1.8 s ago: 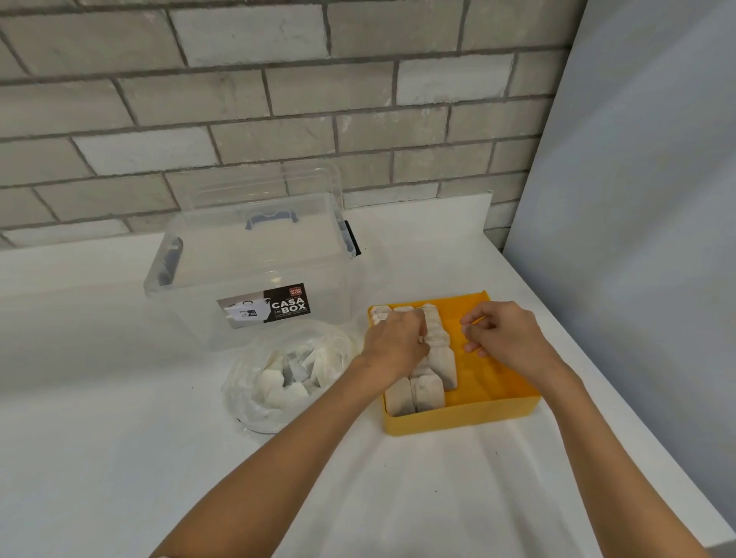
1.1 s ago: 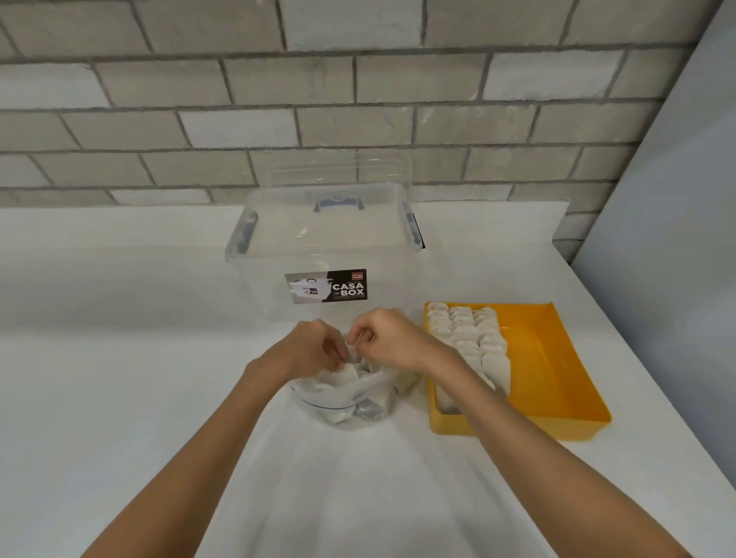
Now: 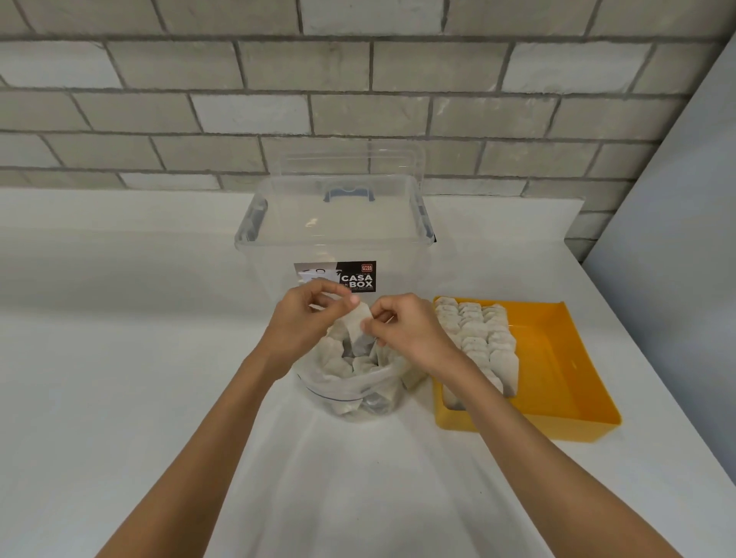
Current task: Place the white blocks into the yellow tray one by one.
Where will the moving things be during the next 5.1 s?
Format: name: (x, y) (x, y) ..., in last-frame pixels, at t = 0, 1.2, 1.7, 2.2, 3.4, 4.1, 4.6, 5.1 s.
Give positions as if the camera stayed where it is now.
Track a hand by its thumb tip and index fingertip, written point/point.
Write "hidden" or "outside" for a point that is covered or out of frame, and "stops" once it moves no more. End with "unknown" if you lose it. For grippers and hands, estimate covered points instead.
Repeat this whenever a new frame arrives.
white block: (357, 321) (331, 301) (426, 289) (469, 320) (516, 389) (513, 391) hidden hidden
white block: hidden (359, 330) (471, 301) (521, 377) hidden hidden hidden hidden
left hand: (356, 293)/(350, 294) (327, 296)/(324, 293) (421, 282)/(421, 280) (460, 300)/(459, 302) (513, 362)/(514, 362) (493, 342)/(493, 338) (360, 325)/(373, 330) (395, 363)/(370, 314)
right hand: (363, 322)/(366, 326) (374, 331)/(353, 320) (474, 290)/(473, 291) (523, 359)/(517, 359) (556, 360)/(539, 355) (538, 343)/(523, 340) (411, 324)/(392, 323) (397, 353)/(381, 292)

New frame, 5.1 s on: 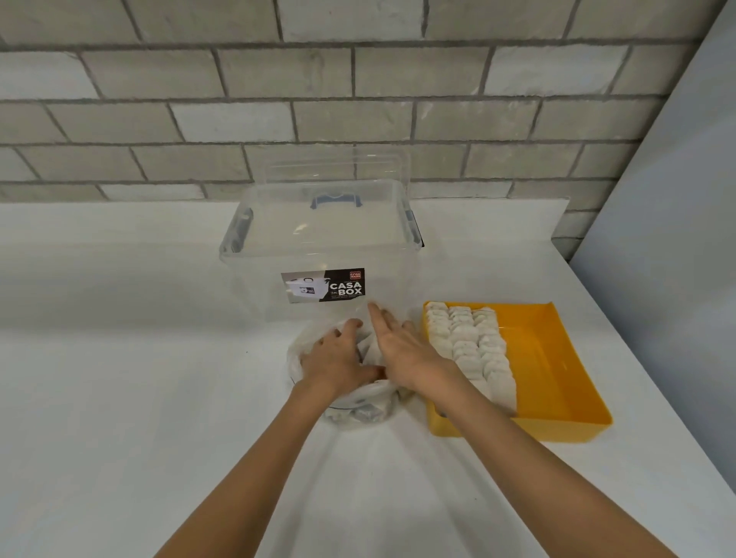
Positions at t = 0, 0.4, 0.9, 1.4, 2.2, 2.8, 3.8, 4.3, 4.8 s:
clear plastic bag of white blocks: (348, 374) (342, 361) stops
white block: hidden hidden hidden (356, 336) (379, 329) (420, 321) (510, 390) (505, 393) hidden
white block: hidden hidden hidden hidden (334, 365) (376, 325) (483, 341) (483, 355) (522, 398)
left hand: (386, 371)/(361, 321) (364, 384)/(340, 313) (352, 371)/(347, 349) (346, 308)/(339, 300) (328, 349)/(332, 349) (375, 309)/(374, 308) (483, 324)/(482, 321) (487, 338)/(488, 338) (521, 380)/(520, 379)
right hand: (389, 360)/(371, 299) (387, 364)/(363, 295) (385, 351)/(364, 331) (349, 345)/(349, 322) (381, 317)/(377, 313) (427, 307)/(424, 303) (521, 377)/(516, 372) (517, 387)/(513, 379) (540, 375)/(529, 368)

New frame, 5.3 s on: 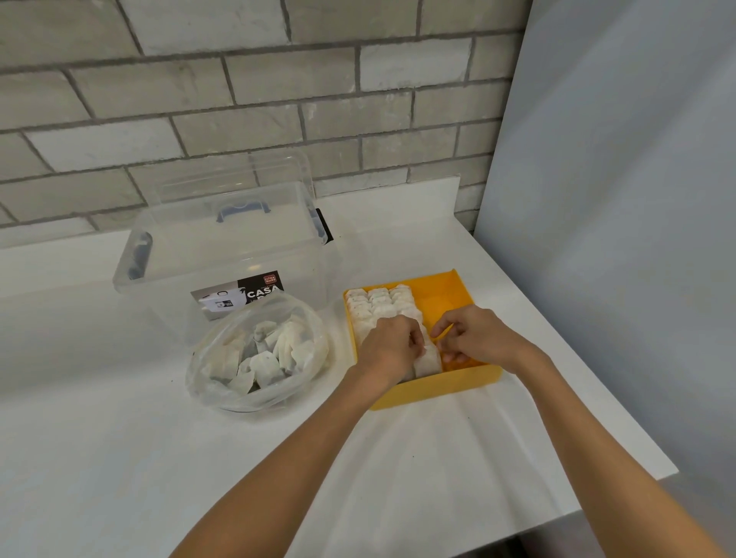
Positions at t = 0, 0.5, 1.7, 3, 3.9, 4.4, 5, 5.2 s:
white block: hidden hidden hidden (392, 268) (421, 294) (420, 296) hidden hidden
white block: hidden hidden hidden (348, 287) (356, 305) (361, 305) (358, 302) (355, 300)
white block: hidden hidden hidden (346, 272) (356, 288) (361, 289) (359, 285) (351, 282)
left hand: (418, 345)/(424, 347) (391, 322)/(389, 316) (290, 348)/(279, 351) (345, 285)/(334, 288) (354, 302)/(344, 305) (359, 304)/(349, 306) (357, 301)/(348, 303) (355, 299)/(344, 300)
right hand: (447, 343)/(434, 338) (447, 334)/(431, 330) (309, 329)/(283, 314) (406, 254)/(401, 252) (436, 287)/(433, 284) (435, 293)/(427, 287) (397, 279)/(386, 279) (363, 289)/(361, 281)

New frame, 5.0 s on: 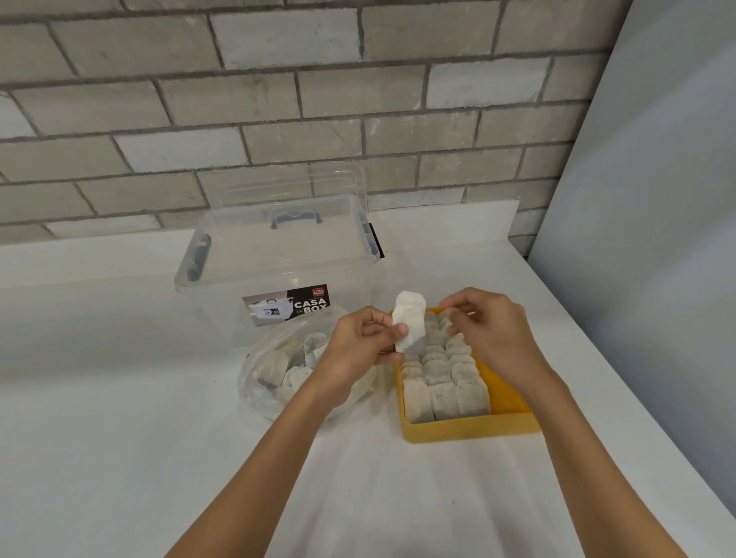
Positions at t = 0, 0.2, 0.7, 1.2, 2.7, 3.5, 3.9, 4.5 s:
white block: (408, 328) (407, 326) (416, 318) (471, 319) (472, 324) hidden hidden hidden
white block: (411, 309) (403, 307) (394, 304) (406, 310) (415, 313) (483, 325) (472, 326) (472, 327)
left hand: (408, 327)/(398, 328) (406, 325)/(395, 325) (396, 316)/(397, 317) (409, 317)/(405, 319) (407, 319)/(409, 321) (433, 323)/(436, 318) (424, 324)/(426, 317) (393, 328)/(398, 323)
right hand: (452, 308)/(441, 307) (415, 315)/(414, 306) (427, 310)/(422, 305) (480, 272)/(480, 286) (483, 294)/(473, 293) (496, 311)/(489, 314) (486, 314)/(482, 313) (473, 303)/(464, 296)

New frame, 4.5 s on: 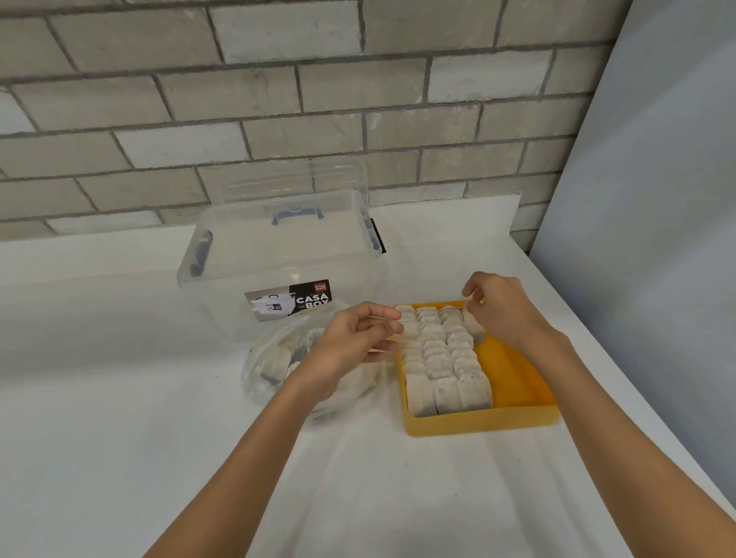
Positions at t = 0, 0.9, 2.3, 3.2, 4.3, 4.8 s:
white block: hidden hidden (462, 292) (485, 331) (485, 337) hidden
white block: hidden hidden (406, 318) (436, 338) (467, 311) (487, 335)
left hand: (395, 322)/(400, 317) (305, 370)/(305, 370) (406, 302)/(408, 301) (437, 326)/(439, 324) (469, 292)/(470, 285) (449, 294)/(454, 293)
right hand: (475, 297)/(465, 291) (343, 364)/(329, 365) (473, 279)/(463, 270) (492, 315)/(480, 320) (472, 301)/(468, 302) (504, 322)/(498, 326)

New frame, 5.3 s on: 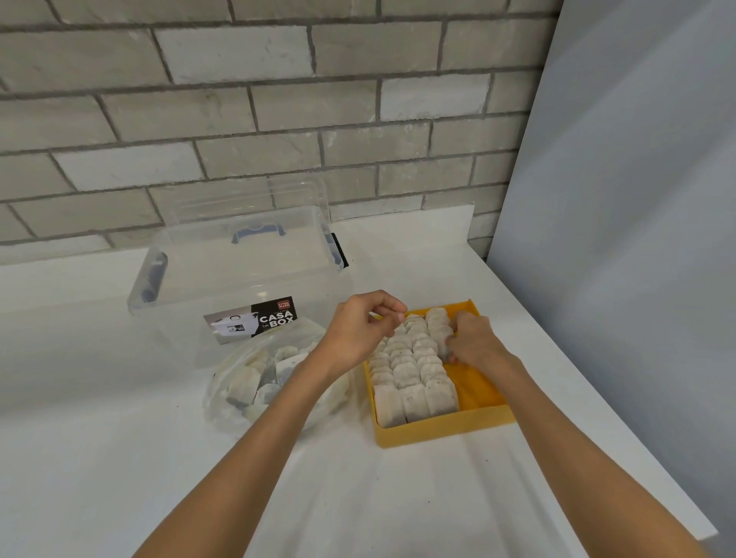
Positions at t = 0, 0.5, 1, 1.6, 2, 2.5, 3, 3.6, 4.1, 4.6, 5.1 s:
white block: hidden hidden hidden (297, 366) (285, 354) (279, 342) (266, 355) (253, 354) (298, 338) (322, 321) (382, 301)
white block: hidden hidden hidden hidden hidden hidden hidden (290, 356) (312, 326) (337, 300) (429, 303)
left hand: (402, 312)/(407, 310) (363, 322)/(370, 318) (291, 373)/(288, 354) (303, 374)/(291, 358) (283, 355)/(286, 357) (281, 336)/(283, 334) (262, 342)/(266, 340) (248, 336)/(253, 337) (297, 314)/(303, 331) (334, 310)/(336, 314) (383, 291)/(388, 275)
right hand: (457, 338)/(453, 332) (428, 313)/(416, 314) (305, 365)/(293, 354) (315, 360)/(297, 340) (321, 345)/(307, 340) (284, 338)/(283, 326) (302, 365)/(291, 363) (297, 344)/(293, 346) (315, 326)/(311, 319) (341, 292)/(334, 282) (438, 287)/(430, 288)

